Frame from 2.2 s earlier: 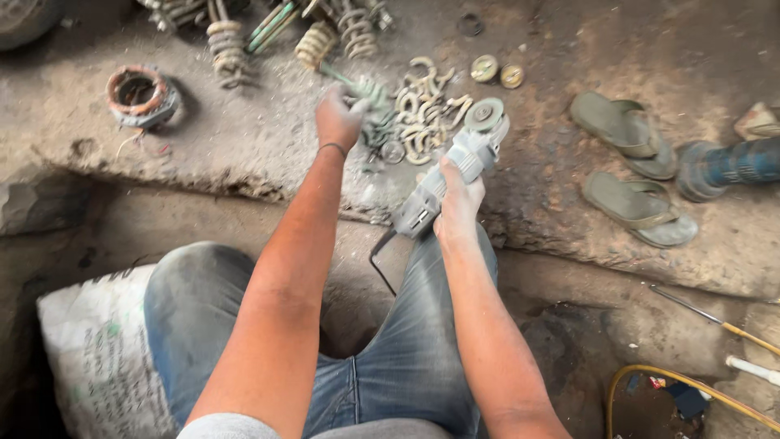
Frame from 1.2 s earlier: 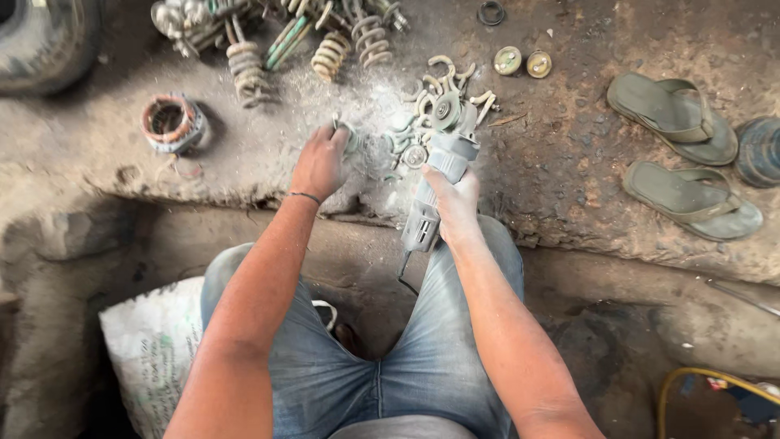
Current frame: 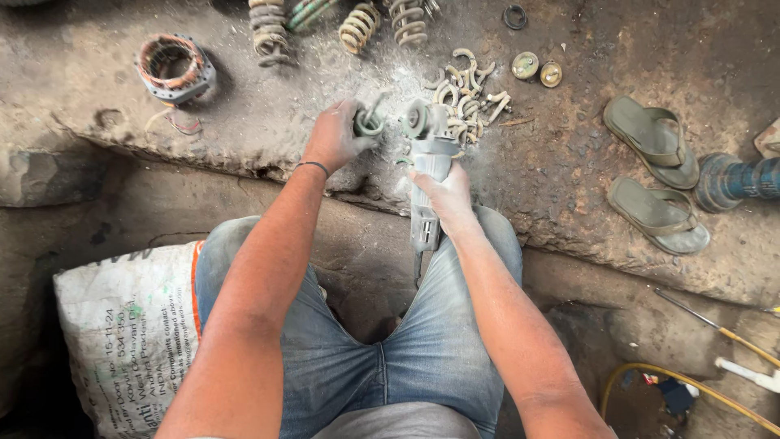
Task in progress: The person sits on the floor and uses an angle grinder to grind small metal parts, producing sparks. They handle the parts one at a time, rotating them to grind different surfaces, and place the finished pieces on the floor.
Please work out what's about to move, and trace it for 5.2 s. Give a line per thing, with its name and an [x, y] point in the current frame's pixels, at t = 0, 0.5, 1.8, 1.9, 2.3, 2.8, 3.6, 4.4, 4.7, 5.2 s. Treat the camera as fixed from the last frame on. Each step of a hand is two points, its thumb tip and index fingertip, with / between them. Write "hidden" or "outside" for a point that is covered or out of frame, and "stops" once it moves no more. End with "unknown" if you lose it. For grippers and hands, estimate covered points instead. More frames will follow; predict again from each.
green corroded metal heating coil: [367, 122] [370, 122] [370, 122] [369, 126] [366, 124] [375, 137] [374, 126] stops
left hand: [369, 143]/[362, 113] [369, 135]/[370, 112] [375, 146]/[369, 116] [372, 150]/[372, 113] [372, 152]/[365, 118] [370, 159]/[367, 126] [380, 144]/[369, 118] stops
right hand: [413, 174]/[425, 161] [401, 183]/[412, 168] [403, 176]/[416, 161] [408, 171]/[419, 159] [411, 167]/[419, 158] [406, 170]/[419, 159] [402, 175]/[416, 160] [400, 185]/[415, 165] [400, 186]/[417, 167] [407, 178]/[419, 164]

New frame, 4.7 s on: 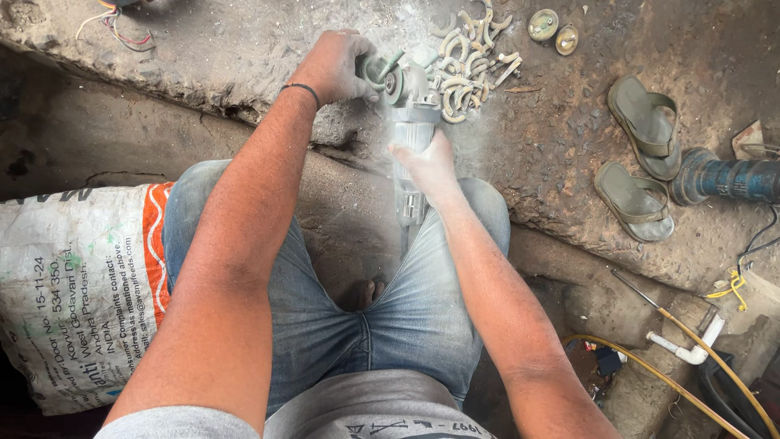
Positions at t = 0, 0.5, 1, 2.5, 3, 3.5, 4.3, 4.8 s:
grey angle grinder: [413, 144] [420, 142] [425, 136] [411, 142] [428, 138] [427, 137] [421, 141] [416, 142]
green corroded metal heating coil: [375, 71] [372, 72] [366, 85] [373, 77] stops
left hand: [370, 100]/[366, 64] [374, 98]/[364, 64] [361, 102]/[358, 71] [370, 98]/[367, 77] [365, 104]/[373, 63] [369, 111]/[362, 79] [363, 106]/[362, 76] [369, 98]/[365, 71]
right hand: [393, 149]/[411, 130] [402, 141]/[414, 128] [409, 133]/[421, 124] [391, 151]/[400, 137] [414, 133]/[419, 124] [411, 133]/[422, 124] [403, 142]/[417, 127] [399, 143]/[413, 128]

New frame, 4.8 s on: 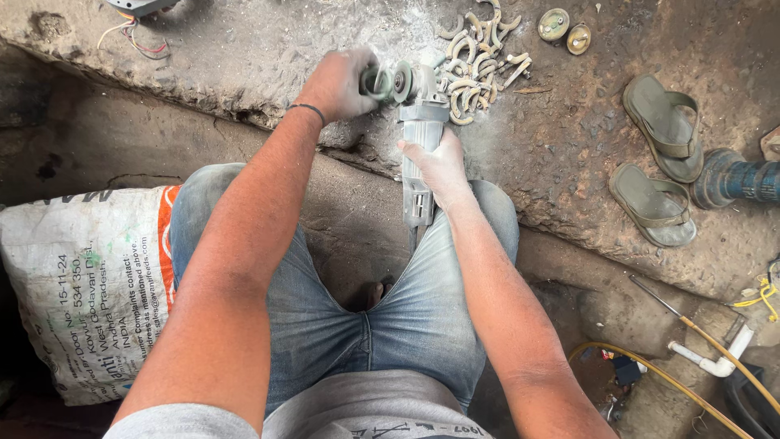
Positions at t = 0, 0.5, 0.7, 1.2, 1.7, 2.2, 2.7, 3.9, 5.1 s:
grey angle grinder: [420, 144] [415, 151] [412, 152] [410, 151] [423, 145] [447, 136] [443, 133] [421, 144] [413, 148]
green corroded metal heating coil: [377, 83] [375, 81] [373, 84] [372, 83] [378, 76] [362, 74] [370, 99] [373, 82] [378, 79]
left hand: [375, 101]/[371, 74] [372, 96]/[368, 69] [372, 93]/[365, 71] [367, 95]/[366, 72] [381, 94]/[364, 71] [374, 87]/[351, 80] [352, 101]/[367, 73] [361, 96]/[365, 71] [369, 100]/[374, 70]
right hand: [402, 145]/[418, 130] [395, 153]/[411, 135] [392, 155]/[413, 136] [389, 156]/[417, 138] [409, 142]/[418, 128] [436, 126]/[441, 119] [428, 126]/[437, 119] [403, 144]/[417, 131] [395, 153]/[411, 140]

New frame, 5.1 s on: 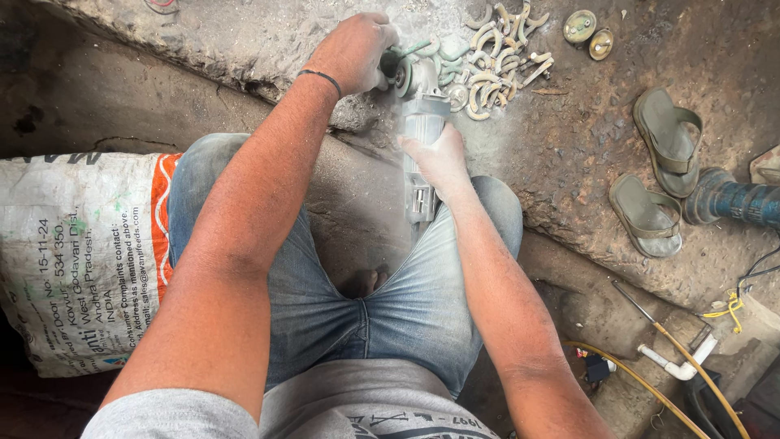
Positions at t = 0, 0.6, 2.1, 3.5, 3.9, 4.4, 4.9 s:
grey angle grinder: [422, 138] [447, 128] [449, 125] [438, 130] [418, 139] stops
green corroded metal heating coil: [391, 61] [394, 54] [385, 56] [374, 66] [377, 63] [384, 64] [387, 64]
left hand: [379, 83]/[388, 51] [391, 64]/[400, 24] [380, 70]/[370, 59] [368, 93]/[365, 52] [373, 88]/[369, 49] [369, 73]/[379, 47] [370, 75]/[380, 48]
right hand: [403, 141]/[420, 129] [435, 120]/[439, 113] [435, 119]/[443, 111] [419, 128]/[432, 115] [399, 140]/[410, 126] [398, 144]/[409, 132] [398, 144]/[410, 133]

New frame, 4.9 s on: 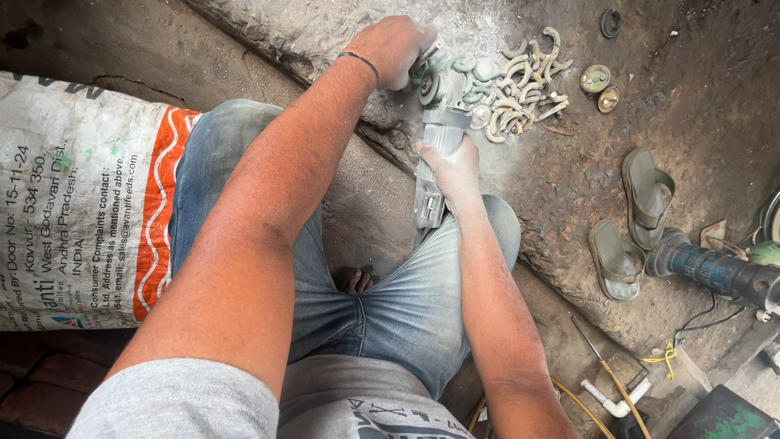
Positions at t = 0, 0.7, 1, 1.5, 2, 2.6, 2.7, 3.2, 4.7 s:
grey angle grinder: [439, 146] [439, 145] [437, 145] [442, 143] [478, 144] [473, 140] [470, 139] [455, 141] [449, 144]
green corroded metal heating coil: [420, 66] [418, 66] [415, 63] [414, 57] [425, 41] [427, 50] [430, 52] [432, 61] [432, 65]
left hand: [401, 72]/[417, 48] [399, 75]/[414, 50] [396, 69]/[410, 48] [401, 73]/[398, 57] [427, 26]/[422, 31] [414, 63]/[411, 54] [417, 65]/[415, 56] [421, 69]/[416, 62] [412, 66]/[415, 67]
right hand: [420, 146]/[432, 138] [419, 145]/[434, 136] [416, 146]/[435, 136] [425, 144]/[438, 133] [469, 132]/[475, 125] [462, 133]/[469, 125] [459, 133]/[467, 124] [443, 135]/[448, 127] [433, 141]/[445, 130]

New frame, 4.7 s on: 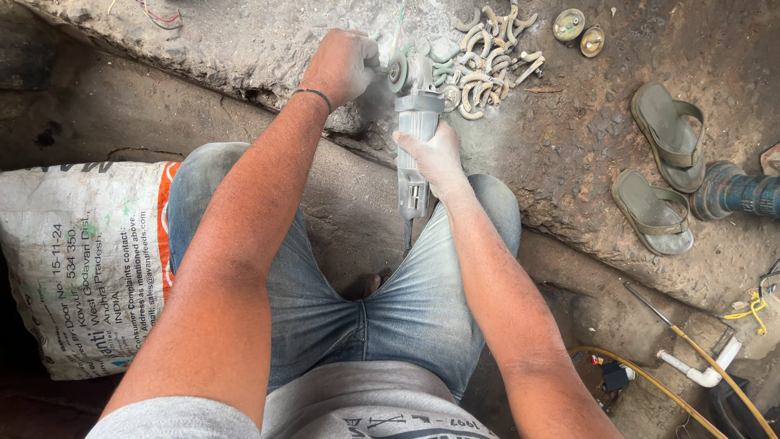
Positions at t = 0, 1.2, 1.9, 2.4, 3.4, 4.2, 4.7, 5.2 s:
grey angle grinder: [416, 135] [435, 127] [419, 132] [419, 132] [417, 134] [415, 133] [416, 137] [424, 121]
green corroded metal heating coil: [385, 63] [384, 71] [382, 60] [382, 67] [384, 67] [388, 67] [381, 63] [364, 34]
left hand: [367, 70]/[370, 70] [376, 79]/[372, 66] [378, 74]/[374, 67] [379, 78]/[373, 76] [377, 77]/[377, 72] [381, 83]/[381, 74] [379, 65]/[374, 59] [360, 59]/[361, 56]
right hand: [397, 136]/[410, 122] [421, 123]/[432, 113] [402, 132]/[415, 119] [402, 132]/[416, 119] [397, 135]/[411, 122] [397, 134]/[410, 124] [405, 134]/[414, 123] [413, 107]/[420, 99]

